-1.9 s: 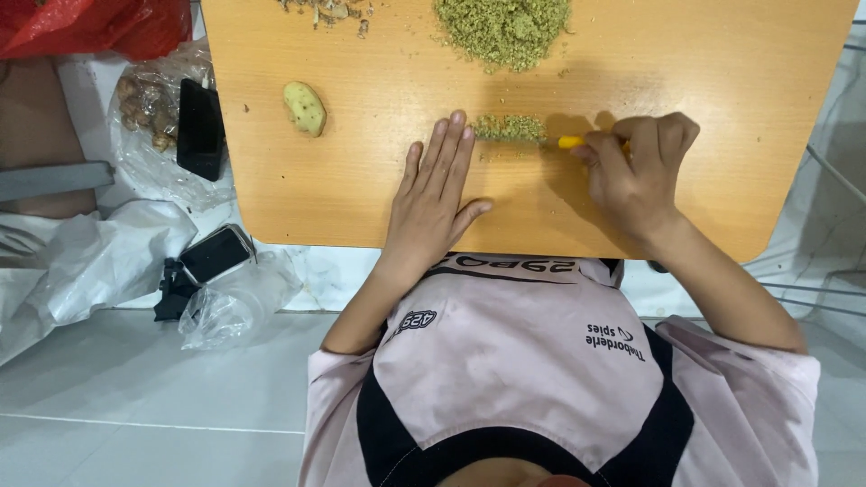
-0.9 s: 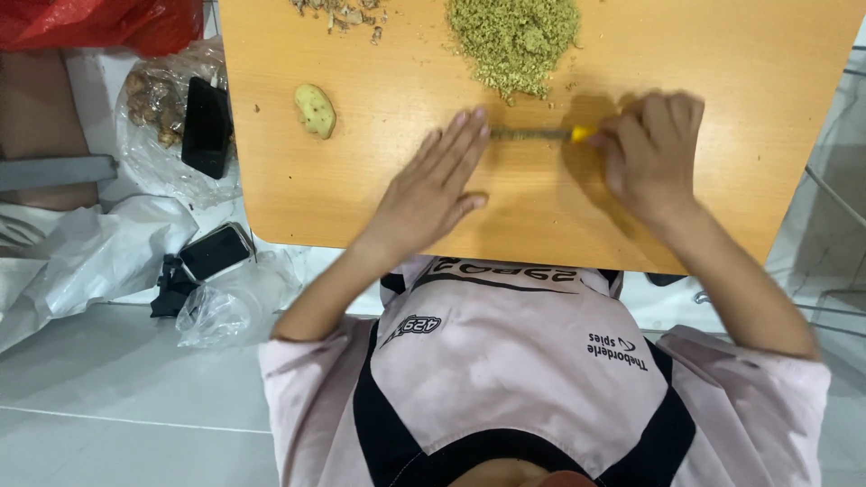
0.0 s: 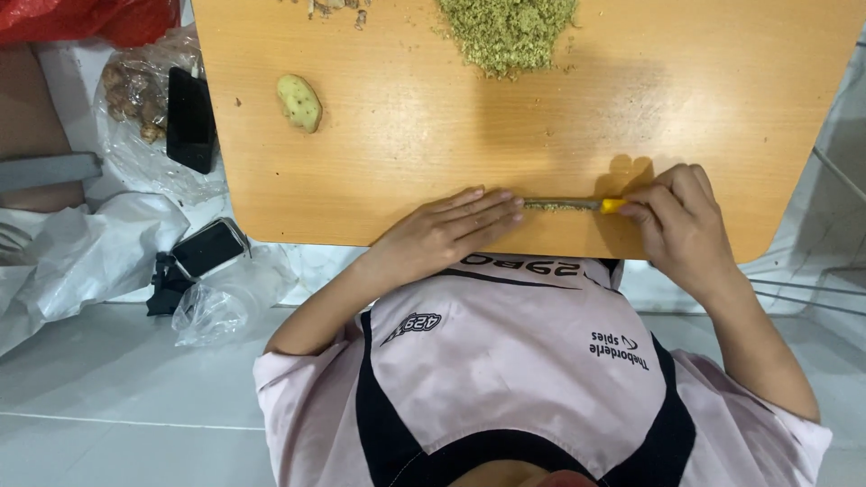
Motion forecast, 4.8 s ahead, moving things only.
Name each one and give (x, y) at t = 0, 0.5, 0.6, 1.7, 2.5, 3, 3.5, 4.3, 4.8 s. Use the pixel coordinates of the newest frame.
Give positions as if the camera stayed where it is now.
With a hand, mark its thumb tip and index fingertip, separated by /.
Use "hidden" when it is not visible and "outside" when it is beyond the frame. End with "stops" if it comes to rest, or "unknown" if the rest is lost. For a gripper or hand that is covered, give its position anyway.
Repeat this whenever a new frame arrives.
yellow-handled knife: (593, 204) (601, 167) (601, 209) (540, 210) (524, 141) (575, 67) (591, 81) (554, 71) (560, 111)
peeled ginger piece: (299, 103) (299, 103) (299, 103) (299, 103) (323, 117) (572, 90) (548, 57) (556, 115) (528, 92)
left hand: (483, 234)/(520, 215) (453, 163)/(457, 152) (447, 167)/(447, 165) (402, 139)/(417, 127) (364, 143)/(290, 79) (579, 110)/(590, 78) (553, 58)/(563, 49) (562, 152)/(574, 104) (534, 104)/(539, 80)
right hand: (631, 195)/(627, 197) (652, 153)/(650, 163) (636, 199)/(641, 200) (568, 201)/(586, 206) (569, 119)/(578, 129) (617, 85)/(620, 77) (638, 100)/(645, 96) (592, 103)/(612, 73) (614, 93)/(611, 109)

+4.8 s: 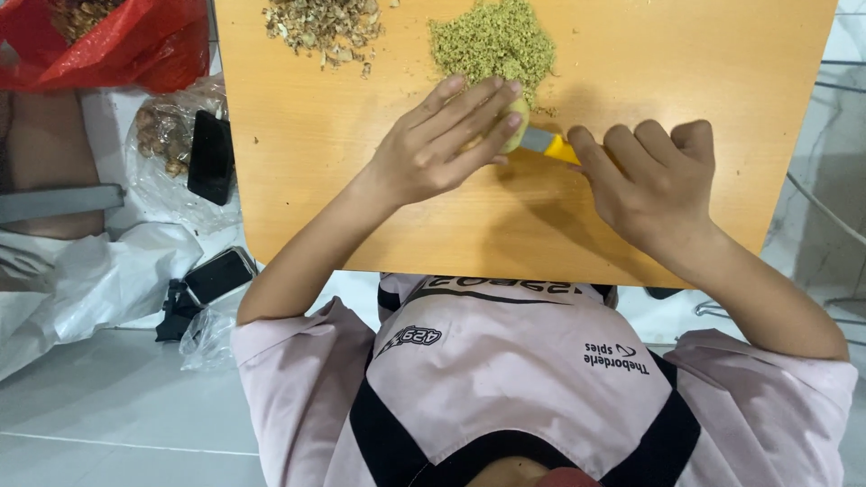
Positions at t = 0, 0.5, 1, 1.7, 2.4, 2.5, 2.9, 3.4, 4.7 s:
yellow-handled knife: (540, 141) (616, 130) (572, 161) (591, 96) (571, 233) (567, 230) (570, 201) (572, 202) (475, 238)
peeled ginger piece: (511, 124) (443, 80) (447, 80) (451, 186) (478, 205) (481, 206) (474, 193) (404, 177) (312, 174)
left hand: (516, 135)/(517, 113) (457, 121)/(443, 69) (419, 79)/(448, 46) (426, 57)/(442, 40) (488, 214)/(473, 183) (502, 227)/(482, 181) (490, 232)/(476, 169) (439, 203)/(400, 159) (348, 177)/(314, 154)
right hand: (585, 125)/(585, 139) (653, 155)/(651, 136) (607, 184)/(602, 159) (631, 100)/(629, 86) (603, 242)/(594, 225) (601, 243)/(590, 220) (606, 211)/(590, 188) (602, 212)/(586, 200) (506, 247)/(510, 237)

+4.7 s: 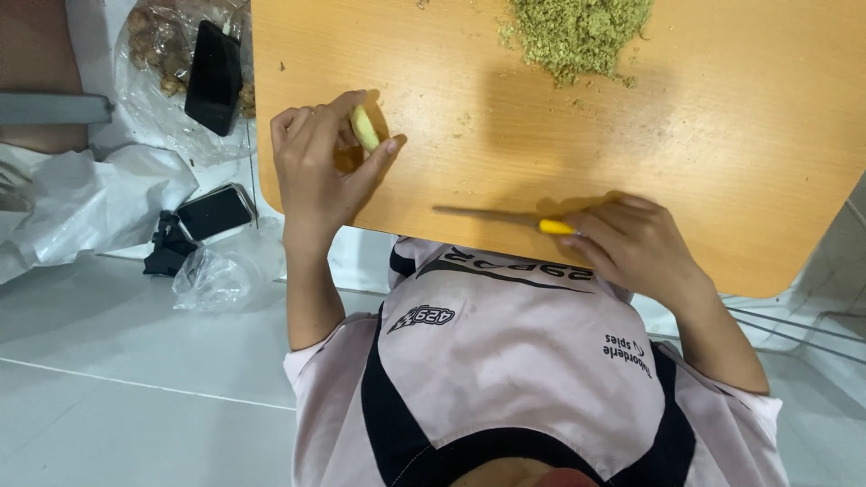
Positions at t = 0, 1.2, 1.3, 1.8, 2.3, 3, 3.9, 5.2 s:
yellow-handled knife: (528, 222) (612, 143) (607, 165) (636, 129) (630, 111) (636, 84) (638, 86) (630, 88)
peeled ginger piece: (364, 129) (326, 96) (338, 99) (347, 104) stops
left hand: (402, 137)/(367, 104) (320, 96)/(313, 68) (321, 99)/(325, 72) (491, 129)/(500, 94) (535, 91)/(535, 92) (534, 61)/(535, 76) (540, 65)/(538, 74) (539, 58)/(529, 70)
right hand: (563, 237)/(567, 226) (644, 163)/(654, 158) (652, 181)/(646, 182) (676, 129)/(683, 132) (664, 119)/(671, 109) (686, 71)/(682, 79) (726, 85)/(692, 96) (690, 80)/(680, 106)

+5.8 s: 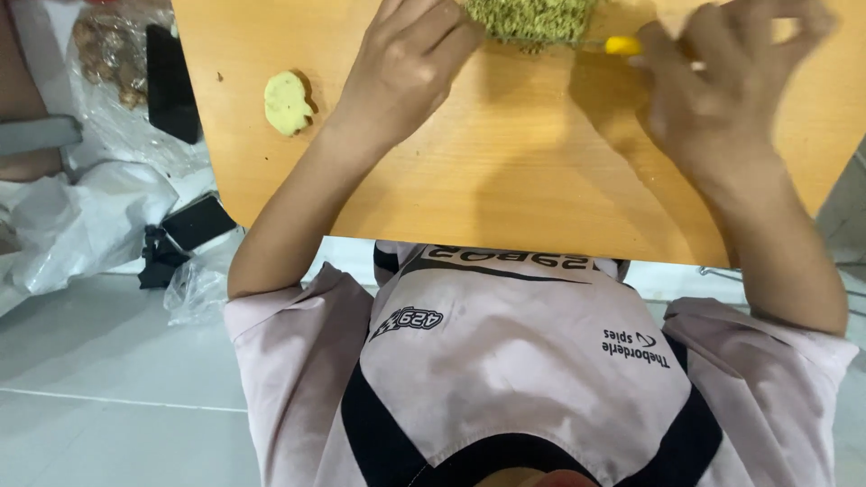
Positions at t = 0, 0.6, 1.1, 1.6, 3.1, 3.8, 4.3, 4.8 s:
yellow-handled knife: (587, 43) (583, 49) (591, 40) (592, 47) (596, 35) (591, 37) (591, 33) (594, 27)
right hand: (654, 32)/(655, 46) (672, 39)/(656, 62) (662, 18)/(656, 36) (667, 12)/(663, 42) (670, 2)/(663, 39) (678, 7)/(663, 35) outside/(661, 28) outside/(667, 27)

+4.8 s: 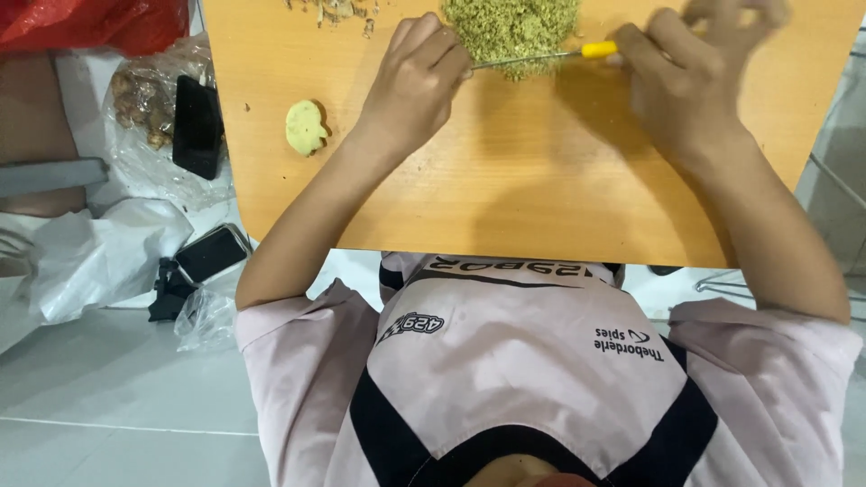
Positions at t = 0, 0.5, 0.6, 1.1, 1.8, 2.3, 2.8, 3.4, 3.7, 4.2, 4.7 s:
yellow-handled knife: (568, 53) (567, 53) (566, 49) (563, 44) (566, 54) (560, 60) (546, 54) (555, 45) (556, 42) (556, 55) (551, 72)
left hand: (447, 55)/(453, 76) (448, 53)/(454, 74) (447, 53)/(454, 73) (452, 56)/(452, 78) (442, 57)/(455, 77) (458, 53)/(457, 66) (450, 50)/(451, 58) (448, 45)/(451, 58) (450, 44)/(452, 59) (431, 49)/(445, 68) (443, 47)/(444, 67)
right hand: (603, 27)/(630, 52) (632, 15)/(629, 48) (619, 16)/(621, 44) (604, 14)/(621, 34) (608, 26)/(626, 53) (626, 36)/(624, 61) (594, 30)/(620, 49) (619, 18)/(616, 45) (608, 13)/(626, 39) (606, 37)/(622, 60) (623, 65)/(615, 89)

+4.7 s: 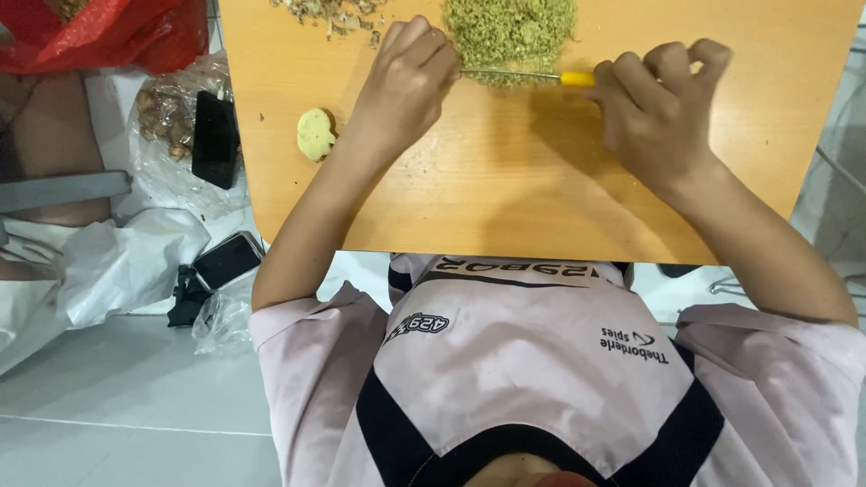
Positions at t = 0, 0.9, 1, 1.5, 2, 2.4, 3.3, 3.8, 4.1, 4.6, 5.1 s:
yellow-handled knife: (548, 77) (551, 74) (555, 67) (550, 56) (549, 59) (547, 53) (546, 46) stops
left hand: (444, 57)/(445, 75) (457, 72)/(457, 80) (459, 77)/(460, 80) (447, 54)/(448, 70) (445, 68)/(448, 78) (441, 59)/(445, 67) (438, 55)/(441, 64) (437, 55)/(439, 71) (427, 52)/(434, 71) stops
right hand: (618, 68)/(612, 91) (633, 63)/(614, 80) (628, 46)/(618, 73) (596, 45)/(619, 43) (581, 46)/(612, 51) (581, 31)/(607, 49) (570, 34)/(605, 44) (578, 22)/(607, 45) (589, 12)/(613, 38) (578, 17)/(611, 36) (568, 42)/(602, 50)

